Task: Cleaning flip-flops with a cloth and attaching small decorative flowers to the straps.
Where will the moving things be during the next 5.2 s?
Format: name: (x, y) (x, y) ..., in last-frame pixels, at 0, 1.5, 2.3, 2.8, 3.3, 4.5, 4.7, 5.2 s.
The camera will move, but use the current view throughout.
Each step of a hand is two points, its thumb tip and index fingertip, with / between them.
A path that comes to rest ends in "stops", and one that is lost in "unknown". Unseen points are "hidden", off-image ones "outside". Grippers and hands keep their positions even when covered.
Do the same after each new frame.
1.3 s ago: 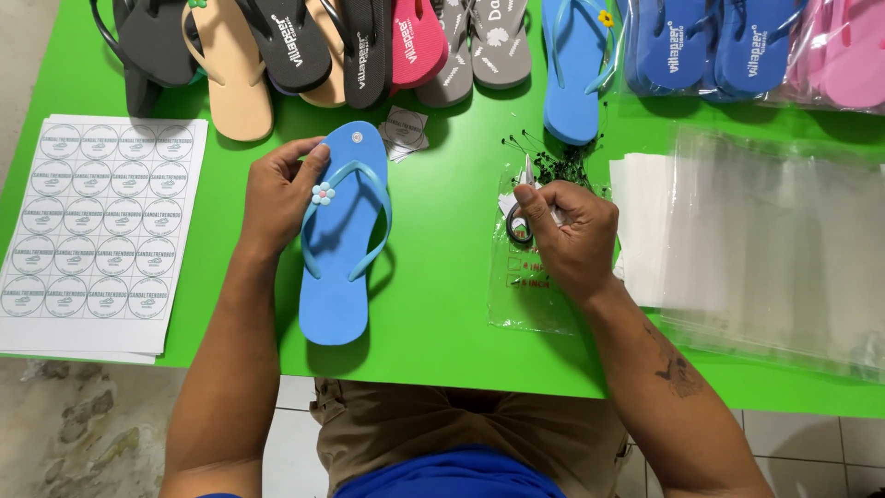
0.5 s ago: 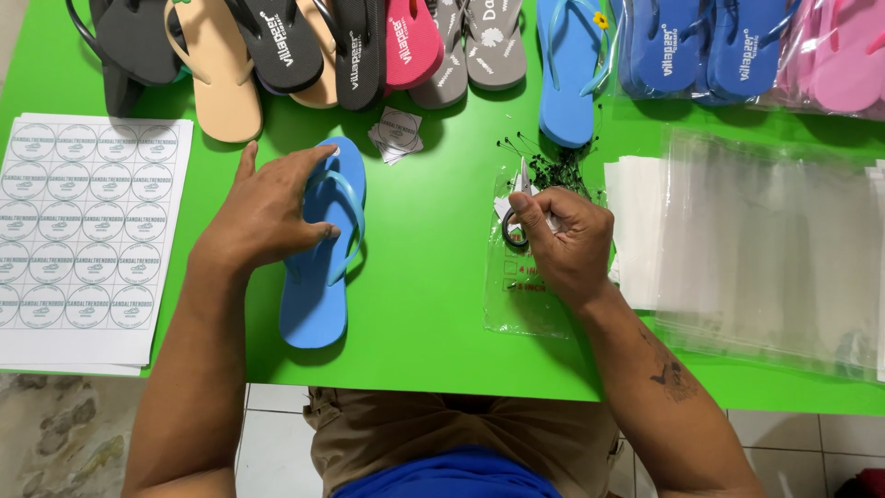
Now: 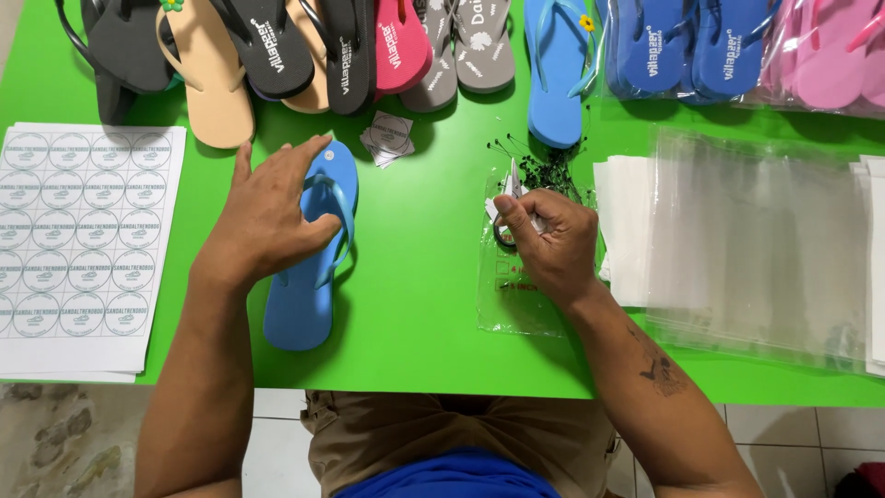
blue flip-flop with yellow flower: (559, 61) (581, 55) (523, 198) (483, 217) (475, 224) (504, 238) (499, 240) (496, 239)
crumpled white cloth: (538, 224) (571, 222) hidden hidden hidden (555, 201) (550, 199) (585, 178)
left hand: (328, 223)/(327, 140) (568, 89)/(558, 107) (474, 177)/(493, 165) (491, 172)/(479, 152) (487, 172)/(475, 176) (517, 195)/(523, 179) (502, 190)/(507, 169) (482, 179)/(493, 156)
right hand: (501, 192)/(503, 228) (536, 181)/(533, 217) (562, 161)/(552, 182) (519, 188)/(516, 214) (566, 166)/(553, 177) (556, 177)/(544, 174) (536, 190)/(531, 174) (587, 160)/(574, 144)

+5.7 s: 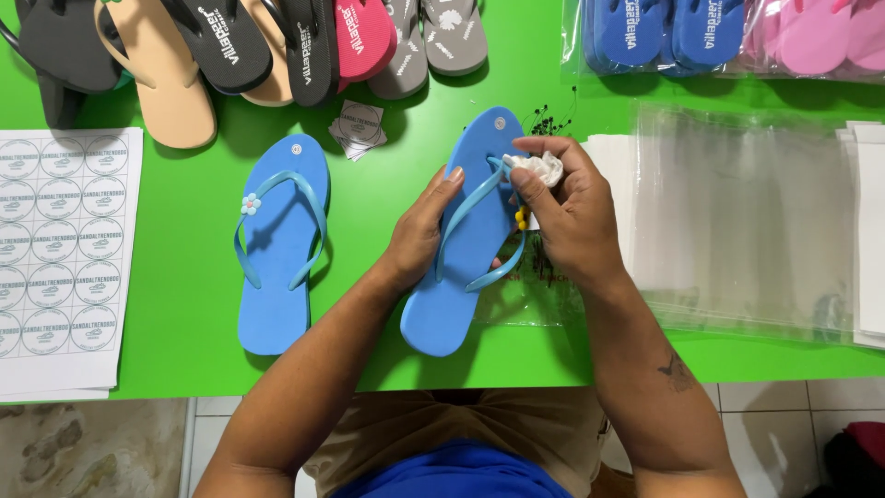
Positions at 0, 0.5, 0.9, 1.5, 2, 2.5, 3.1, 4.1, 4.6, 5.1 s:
blue flip-flop with yellow flower: (466, 230) (462, 227) (465, 232) (452, 209) (464, 210) (450, 206) (471, 218) (443, 207) (424, 188) (433, 195)
crumpled white cloth: (536, 169) (529, 183) (543, 154) (461, 206) (491, 200) (446, 241) (540, 177) (504, 219) (507, 194) (499, 205)
left hand: (456, 165)/(471, 139) (452, 164)/(470, 138) (456, 168)/(473, 141) (432, 166)/(444, 132) (429, 171)/(438, 139) (415, 168)/(418, 158) (437, 148)/(506, 186) (429, 129)/(444, 153) (382, 157)/(379, 134) (393, 164)/(395, 132)
right hand: (519, 169)/(522, 142) (502, 187)/(505, 171) (537, 162)/(549, 134) (456, 237)/(449, 217) (505, 193)/(483, 182) (458, 239)/(446, 244) (522, 171)/(514, 163) (513, 207)/(493, 210) (493, 194)/(493, 184) (486, 195)/(497, 193)

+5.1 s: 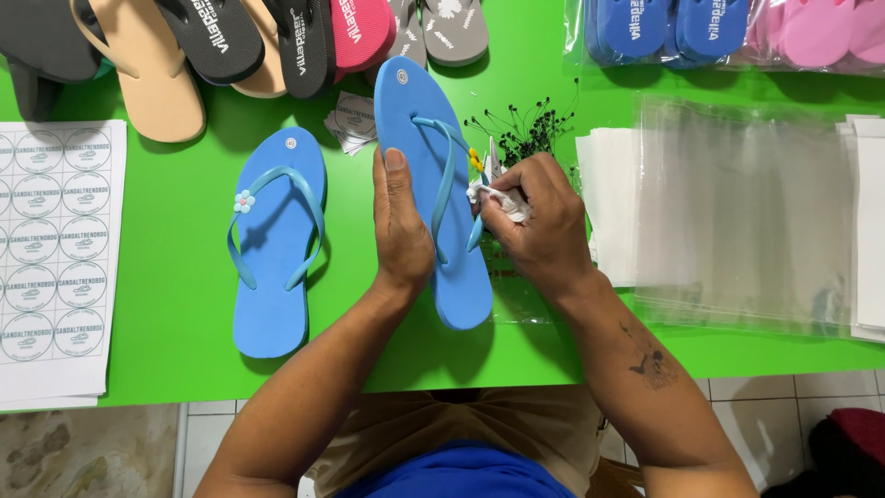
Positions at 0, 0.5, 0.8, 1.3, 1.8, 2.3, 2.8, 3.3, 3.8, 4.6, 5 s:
blue flip-flop with yellow flower: (434, 192) (464, 206) (477, 220) (489, 248) (482, 233) (479, 227) (479, 226) (481, 221) (481, 235) (481, 221) (458, 207)
crumpled white cloth: (502, 202) (556, 174) (576, 152) (538, 168) (545, 149) (557, 139) (546, 143) (570, 129) (493, 184) (555, 151) (494, 175)
left hand: (394, 160)/(394, 126) (417, 172)/(427, 151) (499, 193)/(495, 146) (517, 241)/(516, 173) (511, 224)/(513, 165) (508, 214)/(507, 165) (505, 213)/(505, 158) (528, 230)/(506, 164) (513, 242)/(502, 191) (490, 179)/(494, 147) (422, 170)/(437, 149)
right hand: (488, 192)/(500, 189) (539, 154)/(543, 152) (559, 137)/(588, 130) (517, 161)/(540, 145) (531, 150)/(553, 144) (541, 145)/(563, 138) (534, 150)/(558, 147) (558, 133)/(581, 132) (492, 189)/(499, 178) (550, 163)/(572, 151) (493, 189)/(505, 178)

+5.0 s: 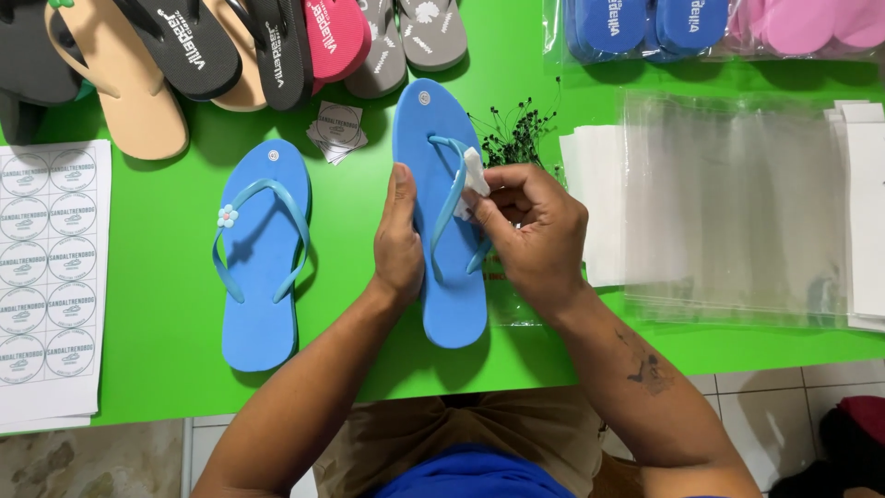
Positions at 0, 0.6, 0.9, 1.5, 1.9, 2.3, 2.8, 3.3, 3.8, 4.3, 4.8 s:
blue flip-flop with yellow flower: (442, 212) (419, 192) (383, 177) (388, 179) (388, 177) (420, 189) (460, 230) (439, 211) (475, 262) (459, 242) (424, 188)
crumpled white cloth: (473, 178) (429, 228) (415, 262) (461, 226) (425, 275) (492, 186) (484, 167) (455, 207) (575, 105) (555, 124) (494, 167)
left hand: (403, 177)/(420, 154) (369, 161)/(389, 135) (345, 154)/(369, 119) (330, 148)/(350, 105) (406, 181)/(356, 123) (420, 194)/(403, 144) (449, 228)/(450, 181) (428, 213)/(426, 167) (486, 255)/(499, 218) (467, 232)/(474, 200) (422, 187)/(410, 146)
right hand: (472, 193)/(485, 181) (439, 239)/(437, 225) (429, 266)/(423, 254) (470, 238)/(467, 151) (446, 283)/(421, 202) (490, 203)/(503, 161) (491, 172)/(490, 163) (464, 218)/(461, 203) (561, 123)/(569, 110) (540, 138)/(558, 124) (478, 187)/(498, 167)

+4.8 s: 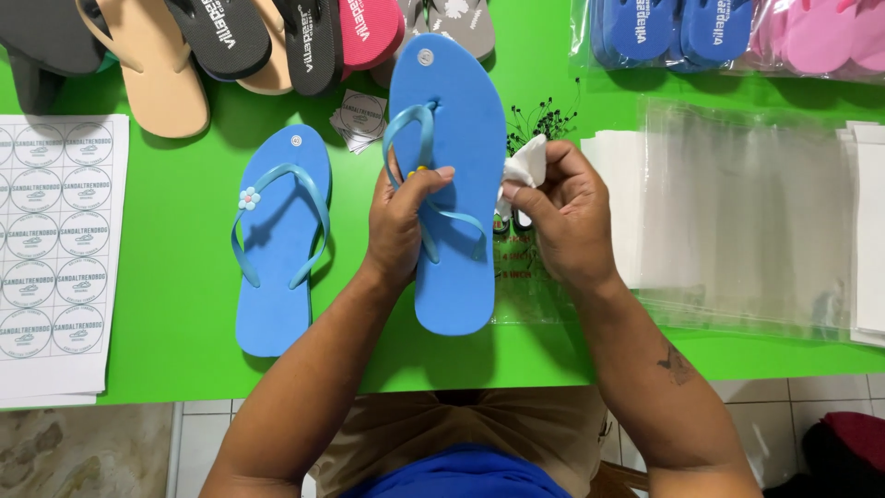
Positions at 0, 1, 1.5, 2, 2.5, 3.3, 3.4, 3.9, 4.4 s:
blue flip-flop with yellow flower: (449, 184) (415, 170) (399, 164) (408, 169) (470, 224) (453, 200) (445, 192) (397, 161) (404, 164)
crumpled white cloth: (523, 166) (479, 228) (435, 264) (451, 242) (607, 128) (533, 164) (518, 176) (483, 215) (493, 244)
left hand: (449, 182)/(438, 141) (402, 128)/(390, 86) (382, 142)/(377, 106) (362, 144)/(358, 113) (488, 208)/(491, 160) (459, 162)/(451, 127) (446, 151)/(437, 120) (378, 119)/(357, 91) (385, 109)/(371, 87)
right hand: (505, 185)/(526, 167) (475, 234)/(481, 217) (443, 261)/(431, 256) (465, 243)/(455, 230) (602, 136)/(613, 125) (522, 172)/(540, 161) (507, 184)/(524, 172) (474, 226)/(487, 211) (486, 257)/(491, 241)

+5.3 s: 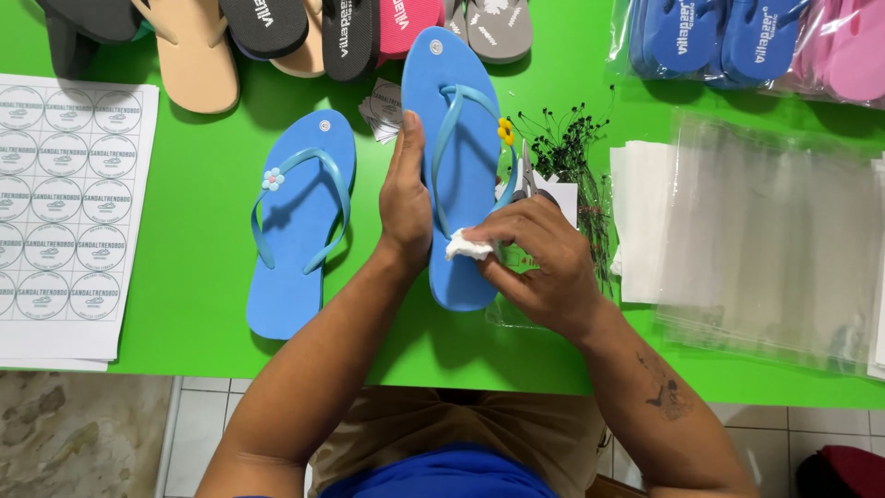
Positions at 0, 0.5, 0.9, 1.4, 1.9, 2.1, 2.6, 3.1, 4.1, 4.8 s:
blue flip-flop with yellow flower: (455, 169) (467, 177) (481, 195) (504, 213) (501, 203) (501, 205) (483, 196) (506, 223) (511, 253) (507, 259)
crumpled white cloth: (469, 246) (497, 211) (561, 179) (546, 181) (529, 201) (521, 209) (483, 243) (620, 147) (609, 154) (593, 159)
left hand: (399, 138)/(412, 118) (425, 139)/(436, 114) (449, 142)/(453, 120) (507, 163)/(522, 131) (485, 159)/(506, 123) (493, 161)/(513, 125) (462, 150)/(475, 125) (541, 195)/(534, 140) (548, 225)/(556, 179) (544, 229)/(551, 195)
right hand: (472, 245)/(464, 233) (505, 214)/(501, 199) (562, 184)/(574, 173) (561, 183)/(558, 160) (524, 199)/(520, 194) (528, 213)/(517, 200) (483, 255)/(484, 253) (617, 165)/(627, 136) (601, 148)/(621, 133) (626, 137)/(581, 148)

